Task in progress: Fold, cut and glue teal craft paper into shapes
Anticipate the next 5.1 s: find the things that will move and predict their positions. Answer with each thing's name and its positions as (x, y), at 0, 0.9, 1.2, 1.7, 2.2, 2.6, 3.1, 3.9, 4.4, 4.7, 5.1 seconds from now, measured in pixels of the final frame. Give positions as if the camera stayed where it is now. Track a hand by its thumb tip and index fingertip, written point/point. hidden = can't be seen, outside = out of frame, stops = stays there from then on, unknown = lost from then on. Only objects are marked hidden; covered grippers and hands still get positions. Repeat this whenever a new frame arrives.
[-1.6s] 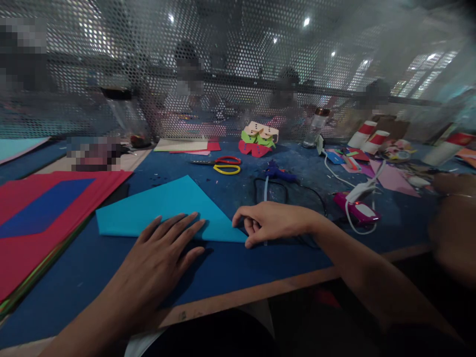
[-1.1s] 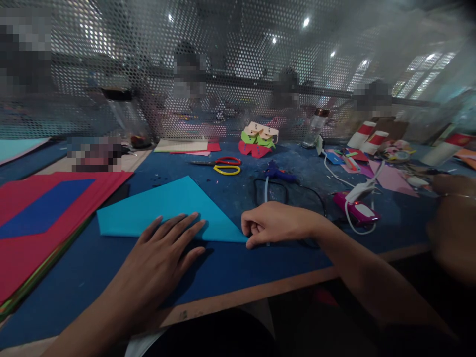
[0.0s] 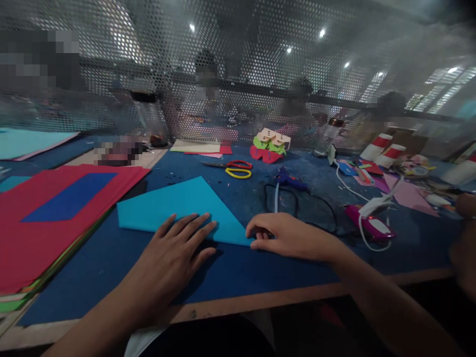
left hand: (215, 251)/(220, 225) (217, 251)/(220, 225) (215, 254)/(219, 225) (201, 264)/(208, 230) (188, 265)/(197, 233) (181, 263)/(189, 233) (179, 267)/(185, 232) (188, 275)/(197, 240) (201, 280)/(211, 243) (208, 283)/(215, 246) (219, 283)/(227, 245)
right hand: (252, 246)/(250, 241) (220, 216)/(217, 216) (221, 216)/(218, 218) stops

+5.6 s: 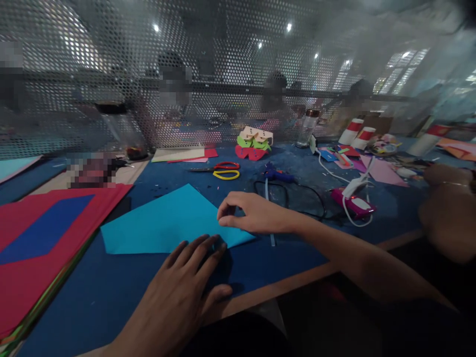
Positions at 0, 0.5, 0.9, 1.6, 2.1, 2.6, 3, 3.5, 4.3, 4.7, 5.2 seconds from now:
left hand: (230, 285)/(228, 247) (232, 286)/(226, 250) (232, 287)/(227, 249) (229, 284)/(229, 247) (228, 283)/(231, 248) (229, 281)/(227, 251) (209, 259)/(210, 258) (207, 243)/(207, 237) (192, 247)/(200, 231) (180, 247)/(184, 231) (165, 248)/(168, 232)
right hand: (220, 223)/(220, 222) (226, 246)/(216, 233) (229, 246)/(219, 231) (263, 245)/(237, 229) (243, 226)/(226, 227) (219, 230)/(210, 236) (219, 232)/(208, 237) (219, 234)/(210, 234) (218, 236)/(208, 239) stops

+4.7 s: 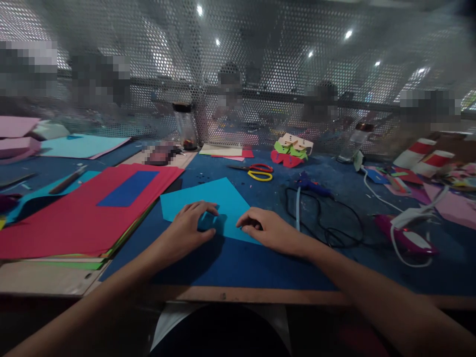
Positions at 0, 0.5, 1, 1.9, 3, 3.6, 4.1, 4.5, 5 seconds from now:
left hand: (213, 229)/(217, 216) (202, 225)/(205, 213) (189, 222)/(194, 210) (178, 220)/(190, 204) (174, 217)/(185, 198) (193, 221)/(195, 221) (182, 209)/(178, 192) (185, 210)/(178, 193) (181, 204)/(180, 192)

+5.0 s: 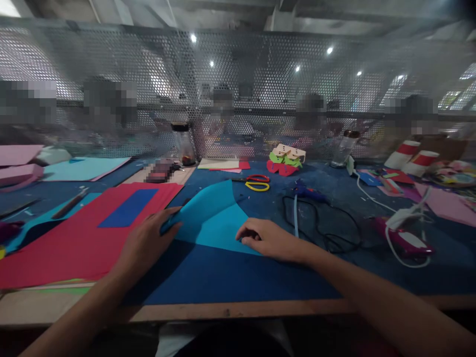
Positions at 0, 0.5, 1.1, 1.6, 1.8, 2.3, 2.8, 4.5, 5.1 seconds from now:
folded teal paper sheet: (217, 217) (216, 216) (217, 213) (226, 210) (226, 206) (218, 164) (209, 156) (218, 222) (217, 222)
left hand: (182, 220)/(181, 208) (183, 221)/(177, 199) (185, 212)/(180, 187) (185, 194)/(187, 167) (187, 190)/(186, 166) (182, 174)/(186, 166) (183, 171)/(182, 171) (187, 234)/(168, 242) (188, 236)/(172, 242)
right hand: (245, 241)/(238, 242) (247, 229)/(241, 227) (237, 198)/(240, 190) (242, 195)/(239, 188) (244, 197)/(242, 192) (241, 169)/(245, 167) (243, 161)/(242, 157) (250, 231)/(262, 236) (250, 231)/(266, 234)

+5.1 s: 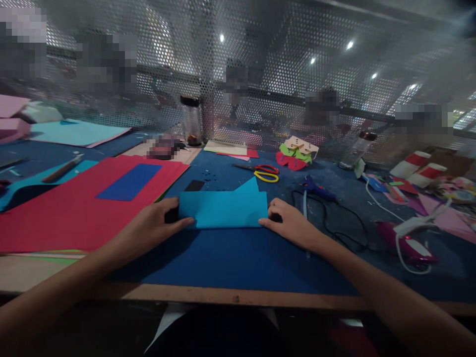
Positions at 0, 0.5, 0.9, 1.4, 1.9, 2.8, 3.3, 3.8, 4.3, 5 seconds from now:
left hand: (196, 218)/(177, 222) (195, 218)/(183, 219) (197, 217)/(181, 220) (196, 217)/(184, 219) (197, 217)/(180, 220) (197, 217)/(179, 220) (195, 218)/(202, 195) (191, 224)/(204, 225) (201, 249)/(213, 229) (210, 252)/(219, 231)

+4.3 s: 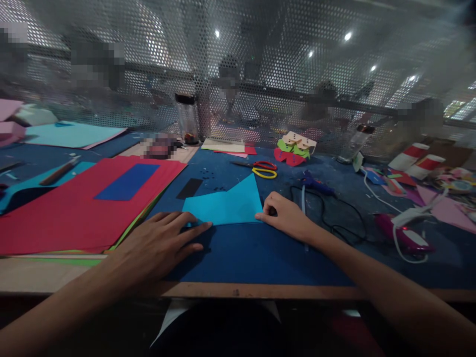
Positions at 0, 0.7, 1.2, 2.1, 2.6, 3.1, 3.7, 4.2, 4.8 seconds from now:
left hand: (201, 245)/(212, 226) (210, 248)/(218, 228) (221, 249)/(222, 229) (226, 246)/(233, 226) (226, 242)/(235, 224) (226, 242)/(234, 225) (226, 243)/(233, 226) (226, 243)/(234, 225) (226, 236)/(234, 224)
right hand: (257, 215)/(268, 217) (257, 215)/(268, 217) (257, 215)/(268, 218) (257, 215)/(266, 217) (259, 214)/(266, 212) (239, 217)/(239, 215) (243, 221)/(241, 216) (259, 219)/(255, 214) (268, 210)/(261, 211)

